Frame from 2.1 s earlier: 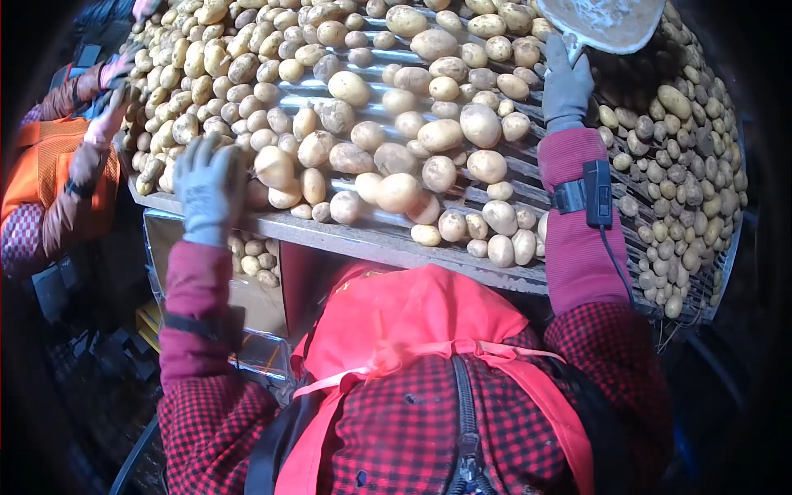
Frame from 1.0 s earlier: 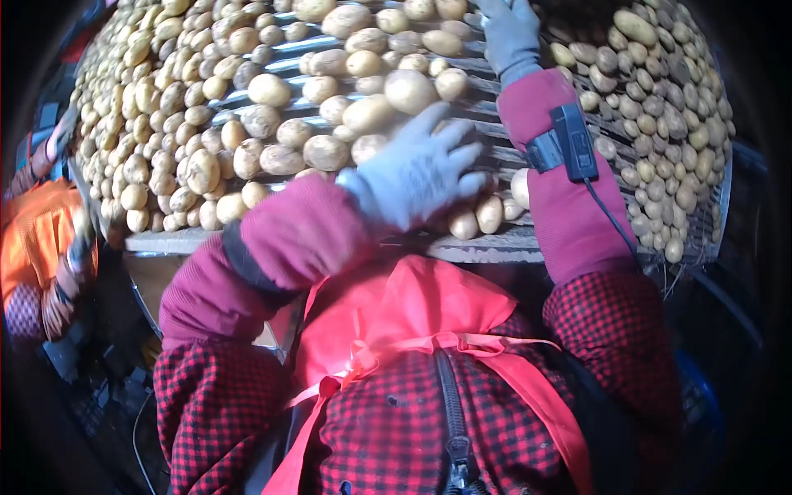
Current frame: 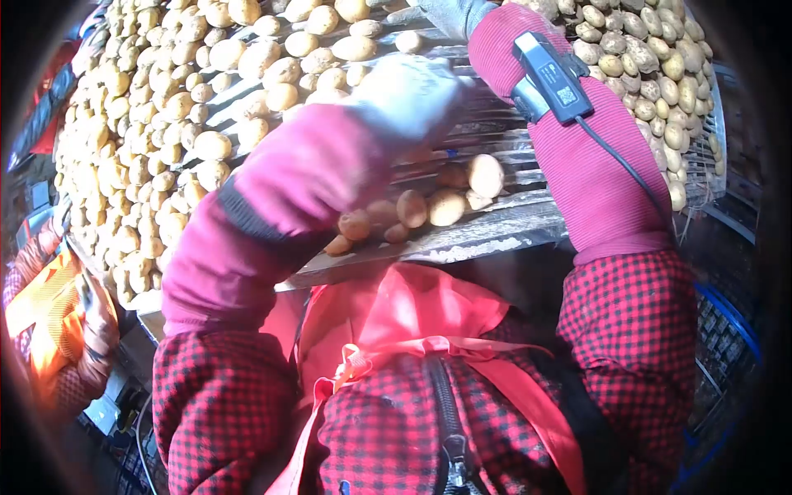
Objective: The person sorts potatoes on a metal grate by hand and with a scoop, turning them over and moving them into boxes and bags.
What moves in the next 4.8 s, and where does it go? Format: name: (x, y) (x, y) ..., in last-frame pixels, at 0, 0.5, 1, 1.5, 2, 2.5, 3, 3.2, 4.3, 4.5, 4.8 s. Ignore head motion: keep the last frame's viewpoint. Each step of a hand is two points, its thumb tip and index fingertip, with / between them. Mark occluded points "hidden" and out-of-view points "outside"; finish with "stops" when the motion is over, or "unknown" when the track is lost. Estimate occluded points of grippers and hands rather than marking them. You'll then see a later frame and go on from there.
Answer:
metal scoop: hidden hidden hidden (464, 28) (490, 8) (487, 15) (485, 13) (495, 16) (502, 37) (503, 40) (497, 42)
small pale potato: hidden hidden hidden (429, 22) (473, 26) (473, 26) (473, 26) (473, 26) hidden hidden hidden
left hand: (444, 109)/(450, 97) (388, 242)/(410, 236) (363, 199)/(407, 172) (391, 102)/(410, 61) (466, 195)/(464, 169) (367, 111)/(364, 48) (340, 99)/(366, 68) (337, 102)/(363, 74) (384, 64)/(400, 38) (377, 53)/(388, 32) (441, 10)/outside
right hand: (484, 3)/outside (465, 14)/(460, 5) outside (501, 135)/(468, 123) (529, 144)/(501, 123) (526, 150)/(492, 128) (521, 146)/(489, 130) (530, 142)/(493, 133) (524, 174)/(506, 146) (525, 174)/(503, 148) (529, 158)/(485, 152)

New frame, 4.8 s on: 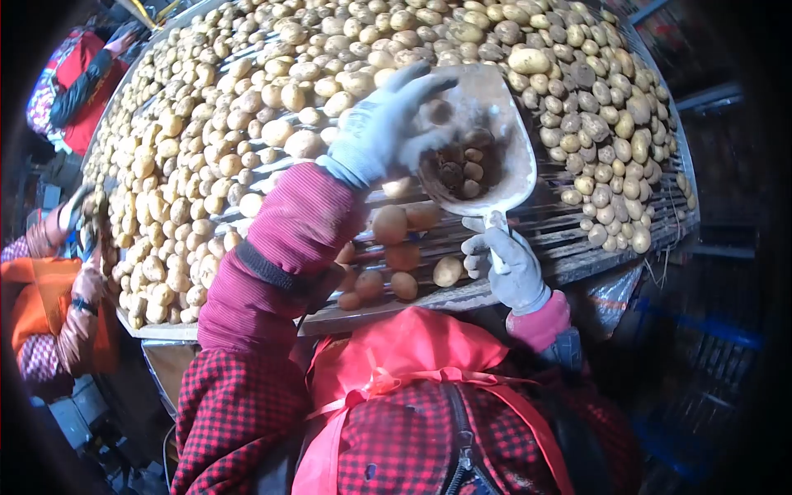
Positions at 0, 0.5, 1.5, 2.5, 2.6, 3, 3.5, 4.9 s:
metal scoop: (476, 142) (418, 103) (337, 49) stops
left hand: (439, 127)/(435, 78) (360, 272)/(363, 231) (311, 227)/(314, 196) (300, 288)/(297, 269) (289, 296)/(281, 273) (242, 271)/(232, 252) (298, 313)/(308, 295) (207, 252)/(195, 227)
right hand: (498, 224)/(469, 224) (457, 187)/(434, 177) (394, 164)/(379, 155) (300, 239)/(298, 201) (297, 236)/(296, 204) (311, 249)/(293, 220) (312, 246)/(284, 244) (273, 193)/(246, 203)

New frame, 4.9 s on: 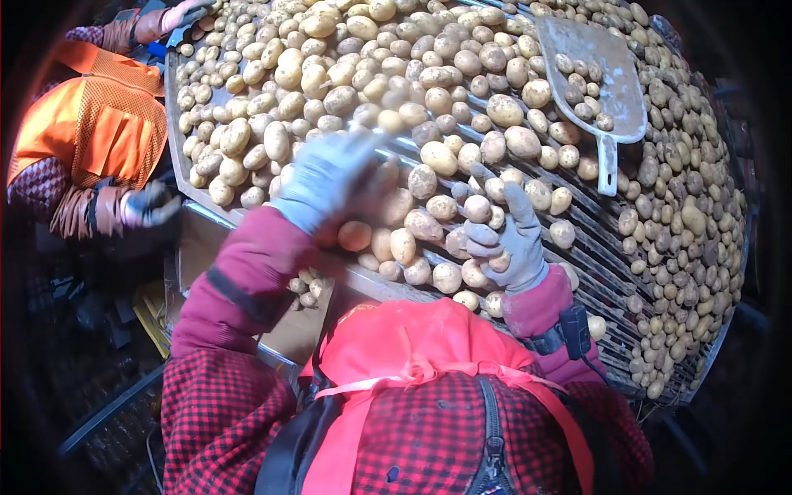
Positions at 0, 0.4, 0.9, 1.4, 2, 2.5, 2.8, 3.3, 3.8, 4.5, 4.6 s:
metal scoop: (594, 80) (594, 80) (594, 80) (594, 80) (555, 128) (690, 219) (699, 226) (670, 194) (629, 142) stops
handful of small potatoes: (491, 217) (536, 168) hidden hidden hidden hidden hidden hidden hidden hidden hidden
left hand: (365, 172)/(371, 137) (419, 247)/(429, 224) (404, 180)/(406, 167) (405, 183)/(410, 167) (533, 117)/(543, 84) (650, 184)/(671, 161) (642, 178)/(650, 157) (579, 138)/(598, 108) (507, 161)/(520, 100) (446, 209)/(469, 188) (419, 201)/(435, 178)
right hand: (510, 187)/(471, 169) (565, 152)/(539, 127) (603, 64)/(607, 51) (627, 164)/(623, 158) (593, 222)/(560, 217) (657, 302)/(670, 279) (665, 305)/(680, 283) (651, 285)/(661, 262) (644, 225)/(622, 208) (584, 238)/(562, 217) (567, 208)/(557, 183)

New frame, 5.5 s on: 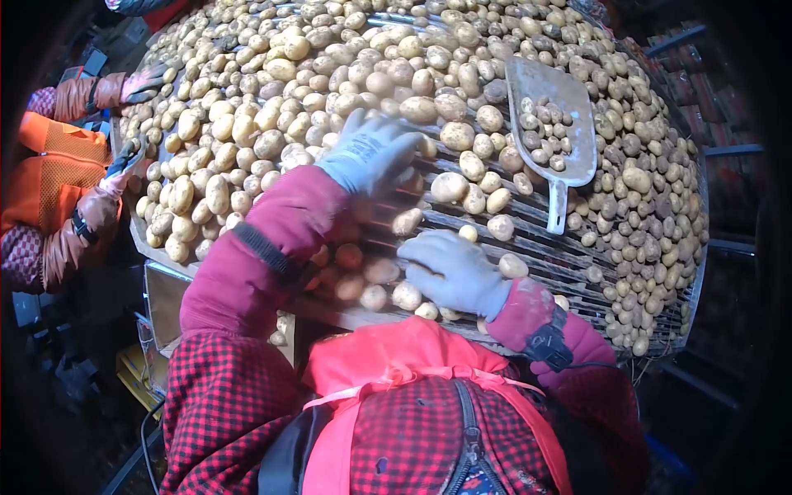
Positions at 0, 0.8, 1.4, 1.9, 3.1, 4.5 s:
handful of small potatoes: hidden hidden hidden (402, 169) (425, 166) (416, 169)
left hand: (408, 171)/(421, 139) (324, 166)/(330, 141) (330, 161)/(344, 133) (266, 119)/(263, 111) (305, 61)/(315, 42) (291, 57)/(293, 43)
right hand: (411, 269)/(405, 247) (387, 163)/(381, 132) (383, 164)/(382, 154) (420, 145)/(392, 158) (424, 157)/(406, 154) (425, 145)/(399, 162)

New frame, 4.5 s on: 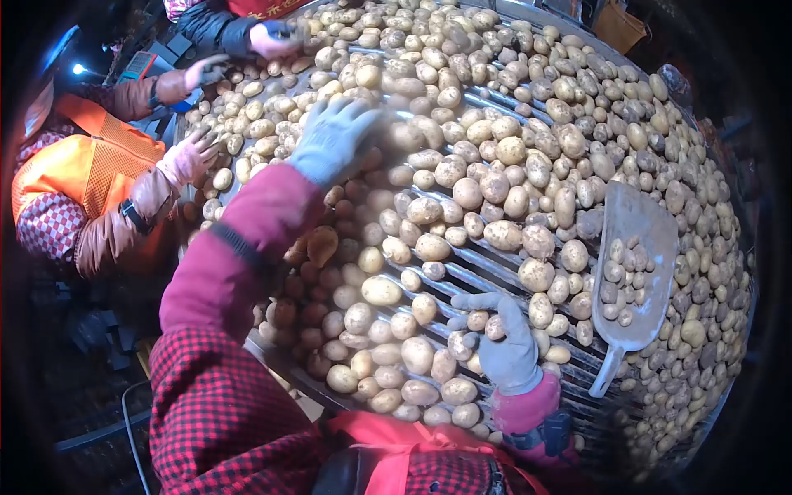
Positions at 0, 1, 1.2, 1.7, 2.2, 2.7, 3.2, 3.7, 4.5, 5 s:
handful of small potatoes: (483, 327) (481, 326) (482, 328) (485, 326) (488, 323) (487, 324) (498, 323) (492, 325) (520, 328) (663, 310)
left hand: (371, 137)/(376, 118) (400, 123)/(397, 112) (395, 122)/(396, 110) (476, 298)/(490, 265) (329, 151)/(325, 125) (297, 111)/(300, 106) (307, 108)/(300, 104) (331, 110)/(310, 102) (367, 120)/(356, 109) (649, 295)/(661, 244)
right hand: (499, 305)/(468, 309) (482, 314)/(471, 303) (502, 306)/(475, 296) (525, 293)/(492, 279) (531, 292)/(489, 287) (525, 296)/(483, 292) (532, 295)/(499, 291) (512, 306)/(482, 296) (554, 304)/(515, 290) (667, 310)/(678, 283)

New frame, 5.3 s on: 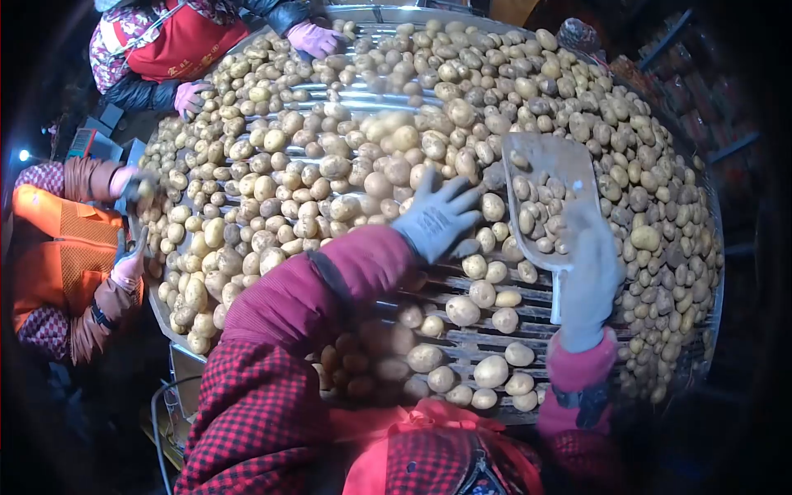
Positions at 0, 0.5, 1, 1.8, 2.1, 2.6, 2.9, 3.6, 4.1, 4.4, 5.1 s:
handful of small potatoes: hidden hidden hidden hidden (444, 288) (442, 289) (446, 289) (431, 303) (393, 326) (407, 315) (411, 297)
left hand: (470, 246)/(479, 218) (383, 211)/(384, 182) (289, 166)/(284, 141) (433, 270)/(445, 224) (346, 279)/(350, 256) (338, 188)/(329, 180) (317, 195)/(315, 184) outside (255, 403)/(243, 383) (323, 228)/(336, 211) (360, 266)/(360, 251)
right hand: (583, 236)/(573, 210) (440, 294)/(426, 280) (429, 289)/(412, 278) (465, 248)/(429, 243) (467, 252)/(433, 250) (464, 253)/(427, 253) (468, 251)/(434, 249) (436, 283)/(404, 270) (398, 302)/(368, 284) (414, 289)/(384, 277) (436, 267)/(398, 266)

